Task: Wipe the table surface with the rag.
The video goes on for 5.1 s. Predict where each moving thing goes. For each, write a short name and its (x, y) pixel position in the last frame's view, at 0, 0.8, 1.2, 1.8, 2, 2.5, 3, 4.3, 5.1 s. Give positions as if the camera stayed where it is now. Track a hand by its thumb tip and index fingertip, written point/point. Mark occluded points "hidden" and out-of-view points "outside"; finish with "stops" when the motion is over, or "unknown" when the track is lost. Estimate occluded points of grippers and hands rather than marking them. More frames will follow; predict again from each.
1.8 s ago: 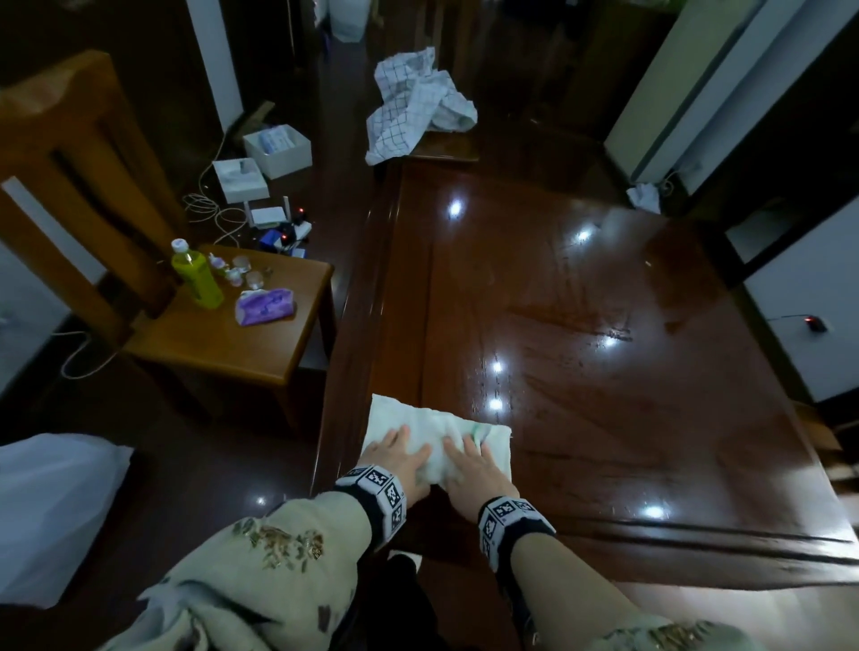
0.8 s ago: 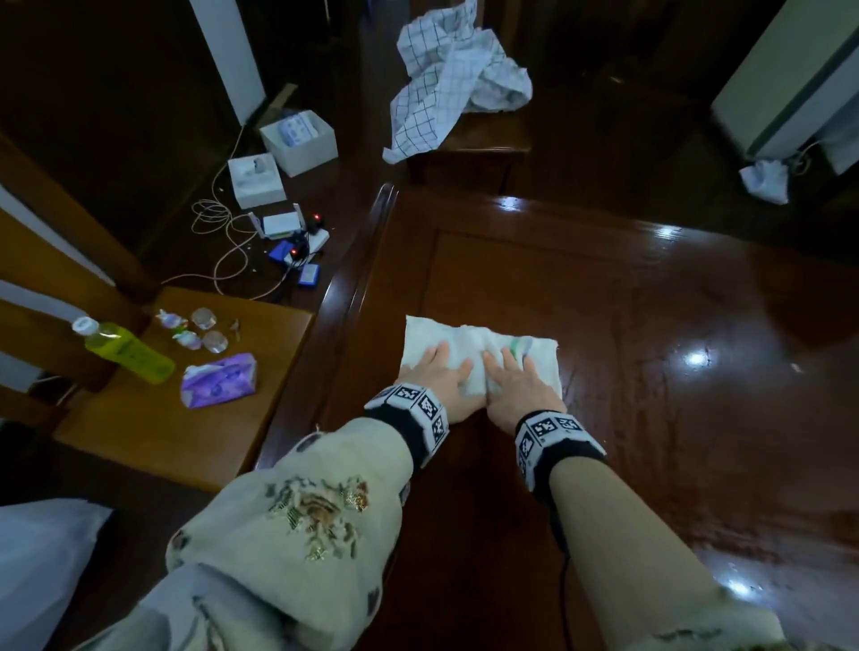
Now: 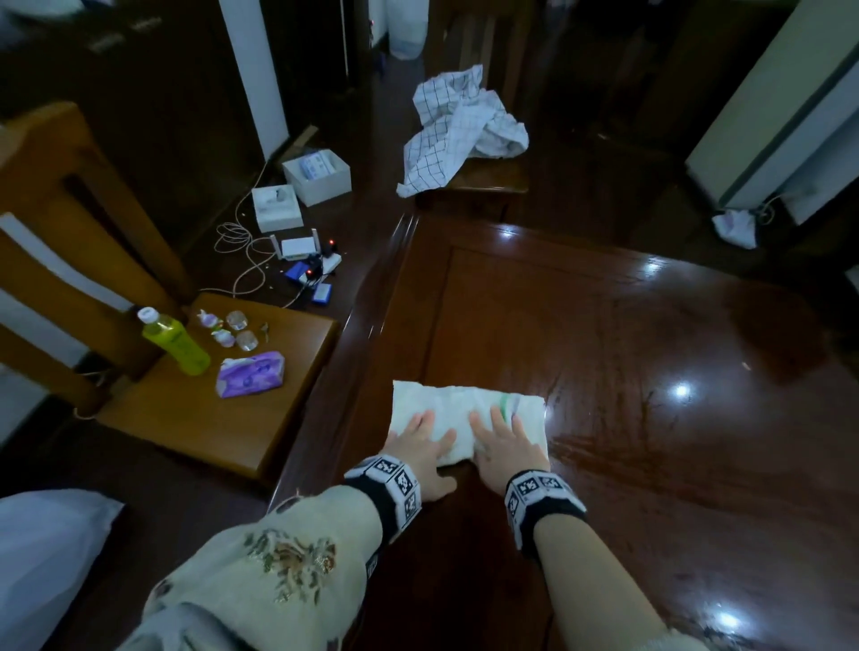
white cleaning rag: (467, 420) outside outside outside outside outside outside outside outside
left hand: (452, 480)/(454, 425) outside outside outside outside outside outside outside outside
right hand: (480, 447)/(472, 409) outside outside outside outside outside outside outside (221, 650)/(220, 629)

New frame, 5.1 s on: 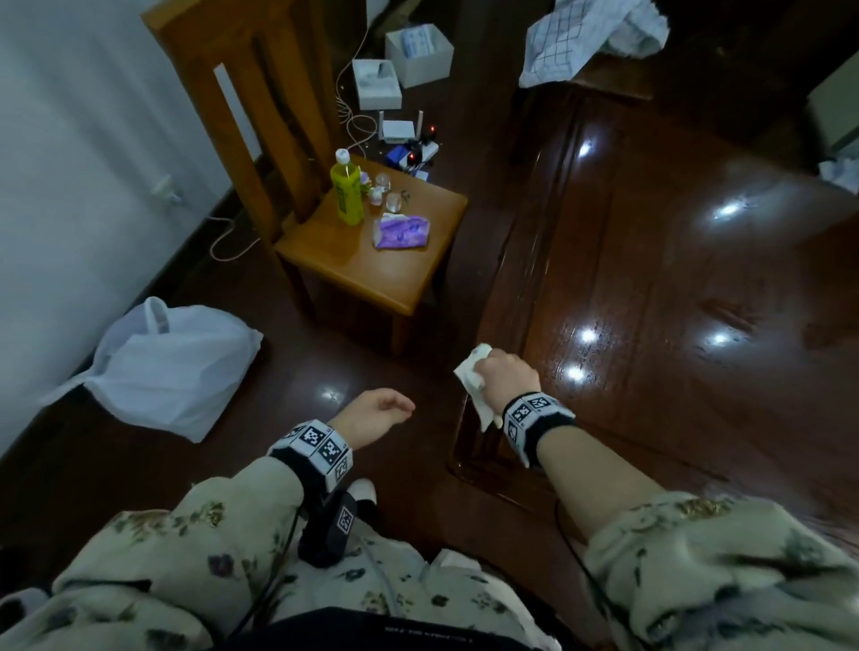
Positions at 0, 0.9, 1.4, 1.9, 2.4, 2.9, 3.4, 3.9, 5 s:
white cleaning rag: (475, 383) (487, 488) (649, 579) (543, 510) (652, 546) (684, 556) (582, 519) (708, 564) (715, 570)
left hand: (408, 410)/(416, 408) (453, 464)/(462, 461) (472, 492)/(487, 495) (508, 485)/(526, 487) (555, 487)/(569, 490) (575, 480)/(590, 486) (539, 472)/(555, 480) (624, 497)/(645, 507) (712, 510)/(731, 521)
right hand: (490, 377)/(476, 371) (508, 503)/(500, 484) (660, 580)/(653, 561) (557, 519)/(553, 496) (673, 557)/(662, 528) (701, 565)/(692, 540) (596, 555)/(594, 528) (732, 605)/(724, 585) (724, 629)/(721, 593)

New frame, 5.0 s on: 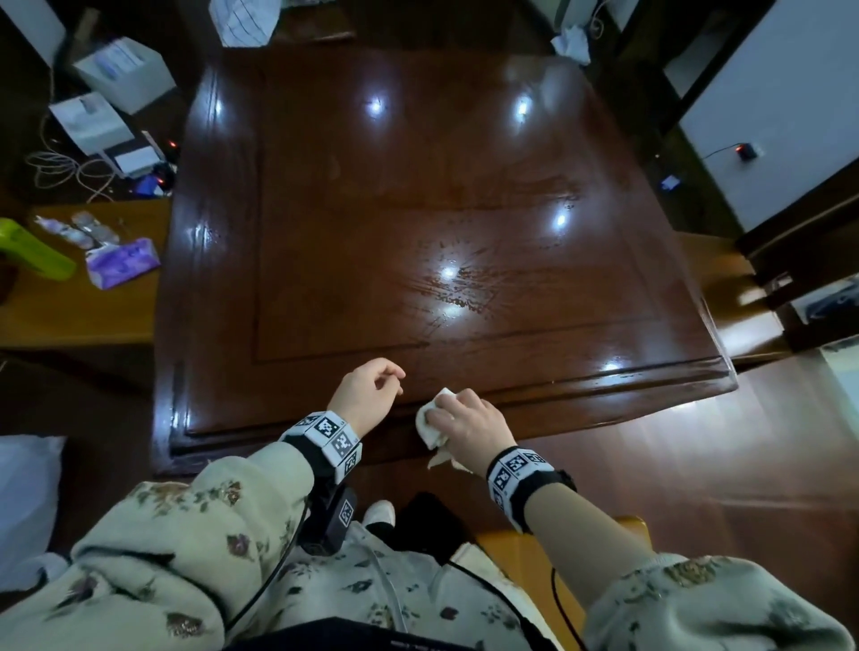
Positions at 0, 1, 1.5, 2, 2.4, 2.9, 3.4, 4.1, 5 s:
white cleaning rag: (435, 424) (602, 400) (757, 375) (721, 348) (712, 330) (695, 273) (689, 295) (649, 227) (693, 302)
left hand: (392, 376)/(406, 378) (558, 331)/(572, 331) (654, 320)/(672, 319) (660, 304)/(677, 304) (641, 291)/(657, 290) (676, 252)/(682, 251) (684, 323)/(640, 293) (677, 308)/(628, 283) (712, 323)/(668, 306)
right hand: (458, 468)/(441, 441) (618, 430)/(608, 404) (760, 377)/(749, 363) (730, 355)/(717, 348) (728, 333)/(706, 326) (710, 274)/(692, 271) (708, 301)/(680, 299) (669, 231)/(643, 226) (710, 301)/(683, 299)

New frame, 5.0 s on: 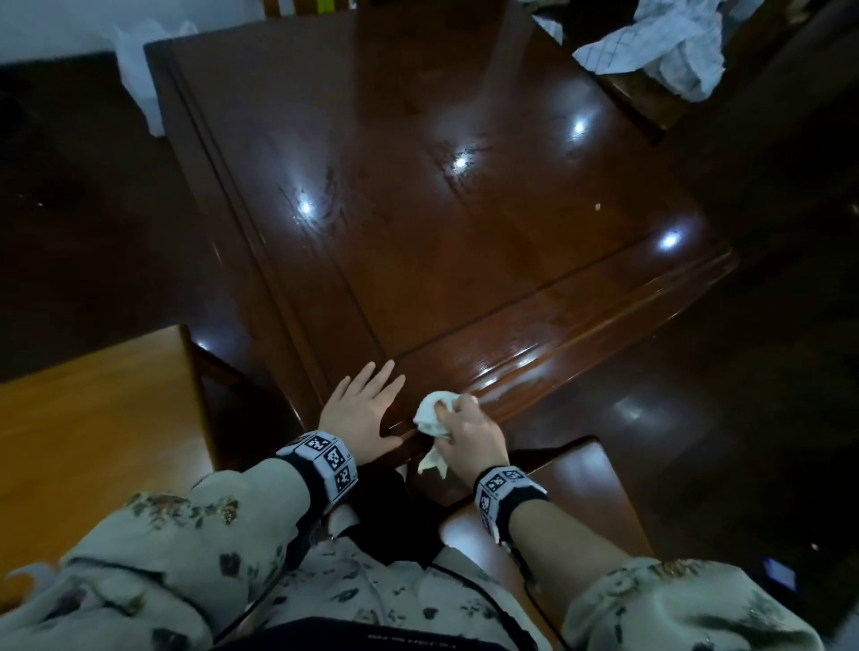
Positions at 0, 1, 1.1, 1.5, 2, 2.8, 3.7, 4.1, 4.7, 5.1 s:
white cleaning rag: (435, 417) (407, 441) (411, 440) (463, 410) (567, 350) (558, 266) (587, 272) (598, 249) (657, 244) (631, 305)
left hand: (404, 432)/(403, 369) (394, 432)/(399, 377) (393, 426)/(398, 376) (432, 411)/(433, 365) (527, 341)/(519, 301) (547, 266)/(536, 248) (579, 296)/(554, 258) (604, 265)/(577, 237) (611, 260)/(588, 238) (611, 257)/(589, 236)
right hand: (441, 436)/(436, 408) (431, 480)/(422, 460) (434, 472)/(421, 455) (483, 421)/(466, 405) (588, 361)/(563, 343) (578, 296)/(546, 267) (590, 296)/(570, 270) (610, 262)/(586, 247) (659, 268)/(643, 254) (650, 329)/(633, 326)

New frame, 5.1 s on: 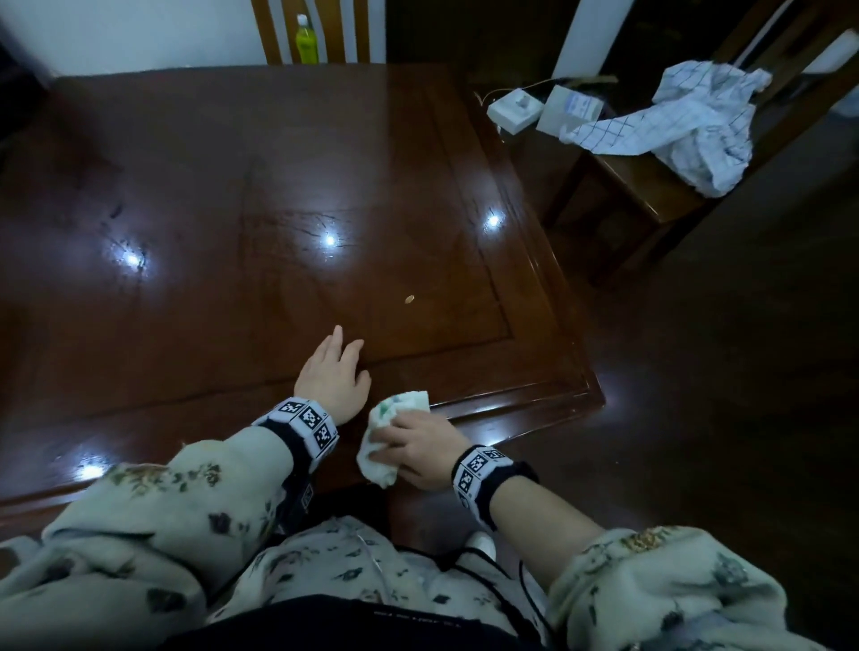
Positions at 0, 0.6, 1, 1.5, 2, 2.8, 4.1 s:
white cleaning rag: (387, 432) (559, 410) (582, 386) (570, 345) (555, 309) (595, 392) (542, 210)
left hand: (365, 365)/(357, 333) (499, 373)/(492, 337) (546, 378)/(534, 340) (542, 326)/(535, 294) (502, 319)/(489, 290) (573, 387)/(546, 353) (548, 247)/(520, 236)
right hand: (398, 472)/(379, 460) (566, 432)/(536, 412) (593, 410)/(570, 387) (579, 354)/(566, 341) (565, 319)/(553, 311) (615, 393)/(589, 390) (562, 216)/(542, 208)

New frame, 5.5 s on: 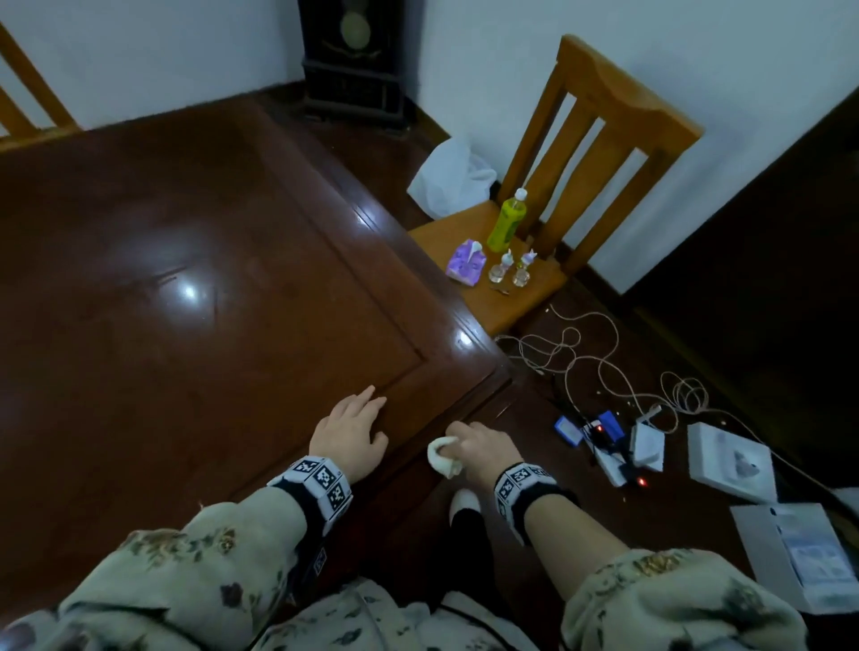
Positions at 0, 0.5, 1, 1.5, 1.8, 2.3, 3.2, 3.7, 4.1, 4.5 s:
white cleaning rag: (443, 456) (504, 406) (508, 330) (429, 327) (405, 302) (401, 356) (411, 352) stops
left hand: (383, 424)/(383, 388) (442, 373)/(428, 346) (454, 367)/(439, 324) (411, 320)/(403, 319) (393, 319)/(384, 303) (379, 362)/(357, 359) (389, 370)/(364, 336) (416, 366)/(412, 347) (449, 328)/(447, 323) (549, 289)/(544, 288)
right hand: (456, 461)/(447, 446) (527, 402)/(500, 399) (527, 332)/(506, 322) (451, 301)/(425, 300) (441, 301)/(410, 294) (428, 339)/(420, 324) (448, 361)/(442, 351) (466, 376)/(457, 362) (481, 350)/(467, 337) (589, 309)/(576, 301)

